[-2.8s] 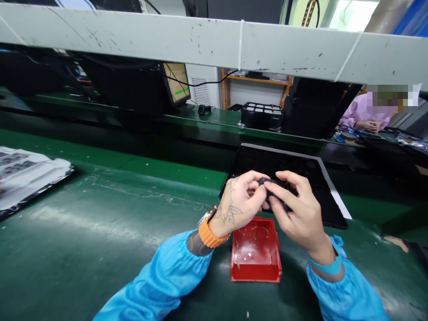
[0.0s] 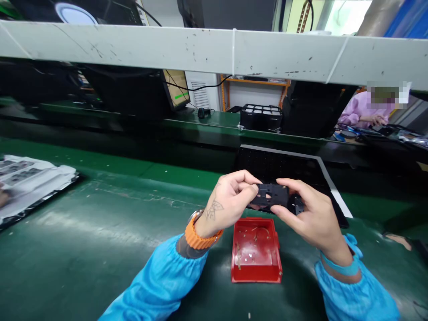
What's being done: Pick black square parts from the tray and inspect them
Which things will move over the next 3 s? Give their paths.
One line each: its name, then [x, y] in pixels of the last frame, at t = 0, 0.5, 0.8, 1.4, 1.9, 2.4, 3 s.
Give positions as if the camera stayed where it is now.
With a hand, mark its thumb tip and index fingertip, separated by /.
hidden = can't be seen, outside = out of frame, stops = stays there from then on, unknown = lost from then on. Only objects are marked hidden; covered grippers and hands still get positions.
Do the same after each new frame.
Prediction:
black square plastic part: [269, 196] [268, 197] [268, 197] [271, 214] [272, 209] [273, 203] [269, 202]
left hand: [263, 189]/[261, 189] [264, 190]/[264, 188] [265, 189]/[265, 184] [270, 206]/[276, 185] [273, 214]/[286, 196] [273, 205]/[278, 202] [267, 203]/[268, 210]
right hand: [274, 201]/[275, 183] [273, 202]/[274, 188] [272, 203]/[275, 190] [278, 204]/[273, 208] [282, 212]/[282, 217] [283, 199]/[283, 203] [281, 202]/[277, 205]

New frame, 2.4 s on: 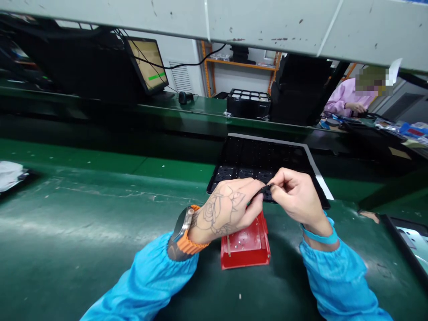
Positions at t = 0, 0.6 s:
left hand: [260, 195]/[265, 191] [254, 192]/[255, 199]

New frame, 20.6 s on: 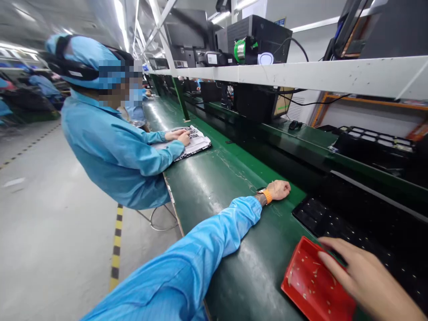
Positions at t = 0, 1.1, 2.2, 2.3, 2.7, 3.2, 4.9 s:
large black parts tray: [371, 230] [397, 254] [372, 231] [371, 230] [376, 232] [377, 230] [387, 218]
left hand: [291, 193]/[289, 190] [299, 198]/[301, 196] [305, 192]/[298, 187] [305, 191]/[298, 185] [304, 186]/[299, 180] [305, 185]/[301, 180] unknown
right hand: [316, 253]/[311, 241] outside outside outside outside outside outside

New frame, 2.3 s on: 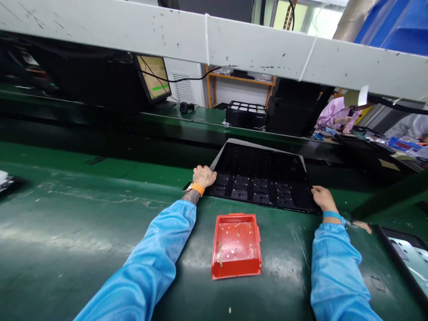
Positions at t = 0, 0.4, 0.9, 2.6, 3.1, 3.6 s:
large black parts tray: [261, 177] [263, 176] [263, 174] [265, 164] [253, 121] [251, 171]
right hand: [308, 187]/[309, 188] [311, 188]/[311, 189] [311, 190]/[310, 191] [321, 177]/[320, 175] [330, 121]/[335, 125] [311, 176]/[310, 178]

